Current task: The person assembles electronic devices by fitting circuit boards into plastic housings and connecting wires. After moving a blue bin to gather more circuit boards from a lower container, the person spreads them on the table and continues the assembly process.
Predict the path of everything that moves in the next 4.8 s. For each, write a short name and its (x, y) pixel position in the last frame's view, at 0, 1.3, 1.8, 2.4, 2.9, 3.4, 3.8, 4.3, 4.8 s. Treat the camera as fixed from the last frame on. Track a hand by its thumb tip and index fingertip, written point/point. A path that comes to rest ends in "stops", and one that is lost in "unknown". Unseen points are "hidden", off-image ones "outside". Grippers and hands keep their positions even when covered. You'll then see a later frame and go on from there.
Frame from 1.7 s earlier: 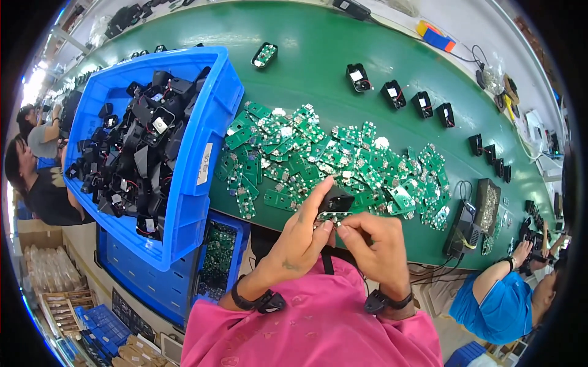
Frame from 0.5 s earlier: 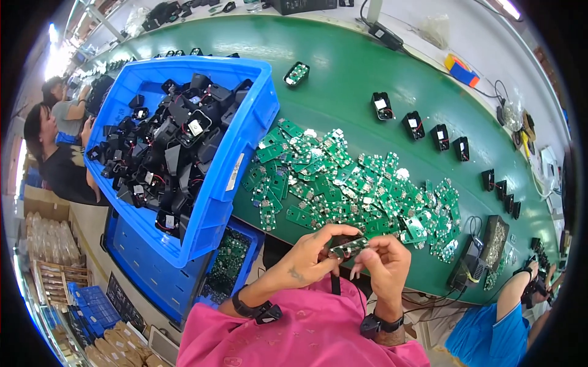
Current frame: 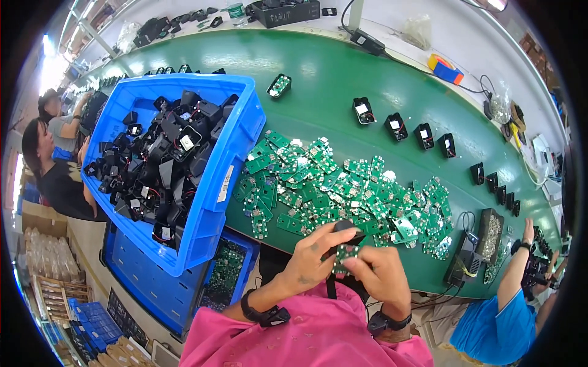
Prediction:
black plastic housing: (345, 233) (347, 237) (348, 184) (301, 85) stops
green circuit board: (345, 258) (346, 238) (349, 183) (301, 84) stops
black plastic housing: (364, 111) (364, 111) (364, 111) (364, 111) (364, 204) (322, 238) (332, 233) (329, 206) (339, 206)
green circuit board: hidden hidden hidden hidden hidden hidden (365, 171) (384, 193) (372, 209)
left hand: (341, 253)/(351, 230) (336, 239)/(339, 218) (336, 178)/(341, 161) (346, 123)/(335, 86) (353, 230)/(362, 185) (322, 250)/(329, 229) (336, 240)/(342, 229) (352, 228)/(326, 190) (356, 226)/(331, 179)
right hand: (347, 263)/(353, 267) (349, 234)/(352, 214) (368, 206)/(370, 187) (392, 213)/(392, 203) (368, 209)/(367, 205) (354, 182)/(361, 161) (358, 176)/(364, 165) (385, 185)/(376, 183) (382, 195)/(370, 197)

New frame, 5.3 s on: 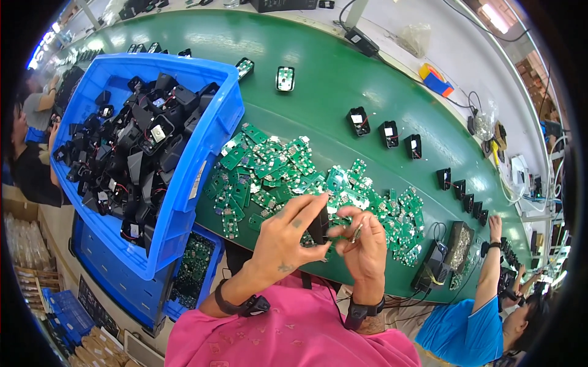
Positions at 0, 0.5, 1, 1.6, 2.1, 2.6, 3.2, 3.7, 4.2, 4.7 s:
black plastic housing: (318, 223) (325, 232) (341, 232) (338, 227) (326, 223) (330, 231) (327, 226) (333, 232) (332, 233) (303, 222)
green circuit board: (357, 230) (370, 226) (363, 230) (337, 233) (332, 232) (330, 239) (331, 235) (331, 243) (335, 245) (318, 230)
left hand: (324, 243)/(325, 194) (334, 255)/(327, 198) (341, 250)/(338, 203) (334, 248)/(333, 206) (321, 238)/(321, 207) (322, 243)/(323, 213) (323, 238)/(321, 205) (320, 249)/(328, 215) (325, 253)/(336, 225) (305, 235)/(297, 204)
right hand: (365, 215)/(352, 223) (371, 213)/(363, 222) (363, 219)/(354, 226) (349, 226)/(355, 211) (354, 227)/(358, 214) (336, 240)/(334, 230) (337, 240)/(337, 236) (336, 251)/(337, 252) (335, 250)/(333, 261) (326, 235)/(330, 236)

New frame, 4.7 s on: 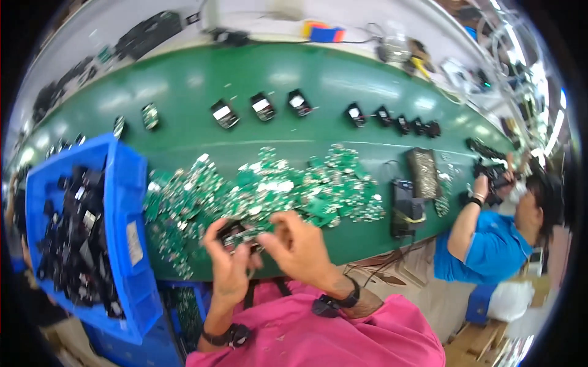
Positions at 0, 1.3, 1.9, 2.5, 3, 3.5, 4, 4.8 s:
black plastic housing: (231, 235) (251, 236) (251, 234) (184, 109) (164, 111) stops
green circuit board: (246, 237) (251, 243) (250, 236) (183, 108) (164, 110) stops
black plastic housing: (224, 115) (224, 115) (224, 115) (224, 115) (228, 108) (222, 248) (234, 263) (245, 244)
green circuit board: hidden hidden hidden hidden hidden hidden (260, 192) (293, 215)
left hand: (246, 244)/(226, 219) (251, 246)/(246, 212) (255, 237)/(252, 213) (184, 111)/(180, 99) (237, 132)/(215, 101) (246, 268)/(221, 230) (258, 280)/(235, 236) (280, 262)/(251, 215)
right hand: (265, 236)/(272, 234) (268, 238)/(276, 245) (267, 228)/(261, 206) (265, 248)/(258, 234) (300, 215)/(296, 208) (270, 208)/(264, 191) (262, 189)/(262, 184) (293, 216)/(297, 235)

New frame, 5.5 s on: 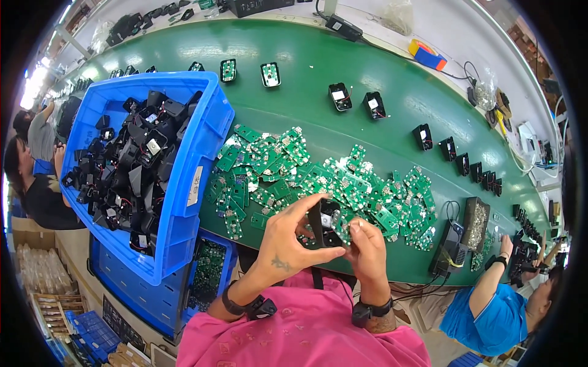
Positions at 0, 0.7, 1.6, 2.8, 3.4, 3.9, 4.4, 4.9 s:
black plastic housing: (327, 224) (330, 215) (337, 206) (330, 214) (345, 219) (349, 224) (346, 224) (367, 178)
green circuit board: (344, 228) (327, 215) (336, 217) (337, 229) (343, 244) (352, 229) (347, 225) (369, 178)
left hand: (337, 248)/(325, 196) (322, 231)/(328, 194) (325, 224)/(328, 191) (329, 240)/(325, 197) (328, 232)/(336, 200) (328, 234)/(336, 201) (330, 225)/(334, 203) (346, 181)/(348, 152)
right hand: (352, 222)/(342, 236) (343, 220)/(349, 212) (345, 226)/(345, 225) (337, 236)/(346, 231) (339, 238)/(343, 244) (349, 226)/(351, 233) (346, 220)/(346, 200) (368, 176)/(362, 165)

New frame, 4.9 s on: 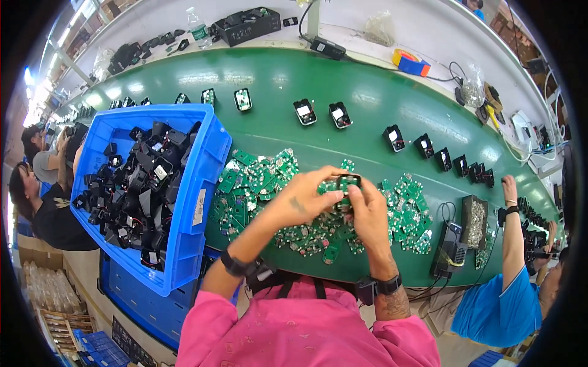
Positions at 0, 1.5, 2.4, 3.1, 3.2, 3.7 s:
black plastic housing: (347, 188) (267, 114) stops
green circuit board: (347, 188) (267, 113) stops
black plastic housing: (305, 113) (254, 235) (289, 225) (292, 223) (292, 223) (301, 241)
green circuit board: hidden (315, 185) (306, 232) (309, 237) (310, 236) (310, 251)
left hand: (336, 194)/(336, 167) (296, 247)/(262, 207) (306, 245)/(299, 202) (305, 242)/(298, 202) (302, 243)/(295, 201) (305, 259)/(308, 210)
right hand: (356, 188)/(350, 178) (318, 182)/(316, 185) (323, 226)/(324, 221) (320, 242)/(322, 243) (322, 244)/(327, 246) (323, 260)/(327, 259)

